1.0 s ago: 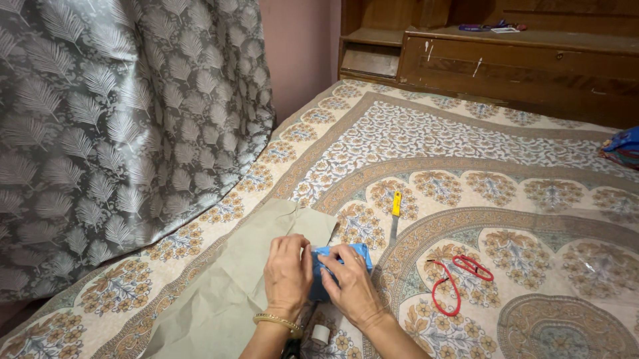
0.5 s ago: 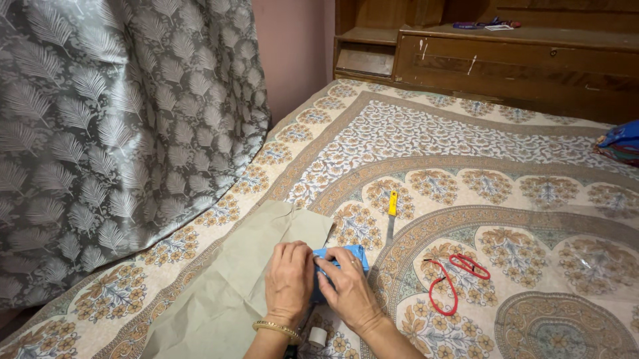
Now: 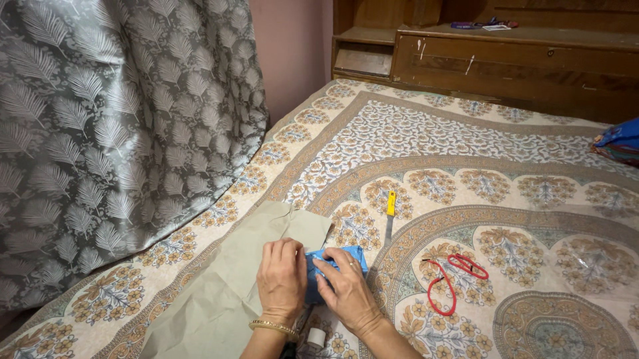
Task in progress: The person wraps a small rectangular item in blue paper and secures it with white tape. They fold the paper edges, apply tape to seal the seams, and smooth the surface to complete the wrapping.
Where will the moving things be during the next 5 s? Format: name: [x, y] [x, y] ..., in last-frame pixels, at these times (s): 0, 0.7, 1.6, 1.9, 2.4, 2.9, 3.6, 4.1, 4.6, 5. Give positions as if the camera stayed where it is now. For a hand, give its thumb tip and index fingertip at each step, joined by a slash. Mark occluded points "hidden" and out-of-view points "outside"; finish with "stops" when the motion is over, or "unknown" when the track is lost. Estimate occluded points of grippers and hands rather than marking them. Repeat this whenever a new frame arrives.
left hand: [301, 252]/[299, 247] [310, 263]/[309, 259] [299, 256]/[298, 257] [298, 251]/[294, 251] [310, 256]/[308, 251] [307, 261]/[310, 253] [307, 263]/[311, 257] [300, 267]/[311, 262] [282, 269]/[298, 261] [289, 279]/[312, 261]

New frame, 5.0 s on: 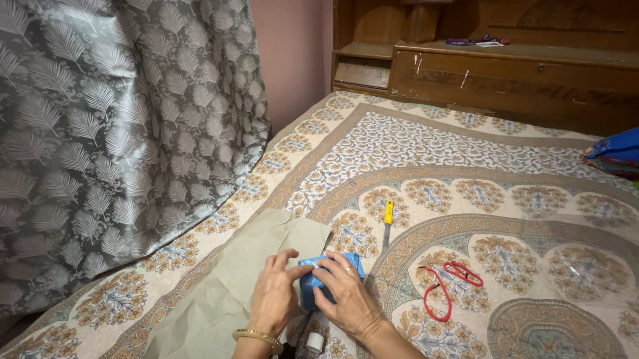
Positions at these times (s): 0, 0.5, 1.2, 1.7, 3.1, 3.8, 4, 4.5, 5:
small white tape roll: [316, 342] [316, 342] [316, 342] [316, 342] [316, 342] [321, 266] [322, 245] stops
left hand: [288, 284]/[310, 266] [293, 286]/[309, 264] [286, 286]/[296, 256] [287, 285]/[308, 261] [293, 316]/[298, 311] [319, 281]/[318, 262] [320, 256]/[316, 237] [326, 254]/[320, 241] [328, 258]/[323, 246]
right hand: [316, 291]/[316, 271] [315, 291]/[318, 273] [334, 279]/[322, 244] [333, 291]/[317, 263] [360, 270]/[349, 250] [350, 266]/[344, 260] [339, 254]/[336, 243] [338, 249]/[336, 241] [338, 247]/[340, 243]

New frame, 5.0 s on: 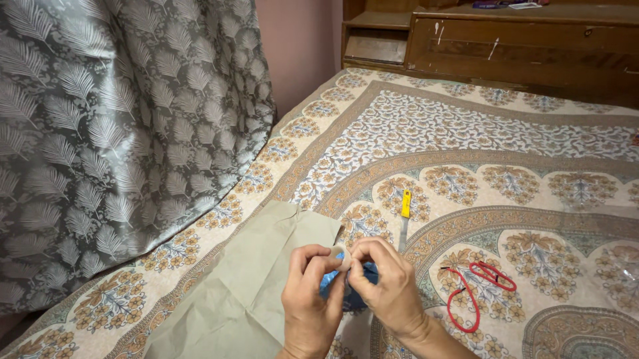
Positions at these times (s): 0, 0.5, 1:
left hand: [342, 274]/[336, 262] [338, 272]/[333, 256] [332, 270]/[326, 252]
right hand: [355, 262]/[357, 257] [356, 253]/[352, 256] [346, 265]/[348, 243]

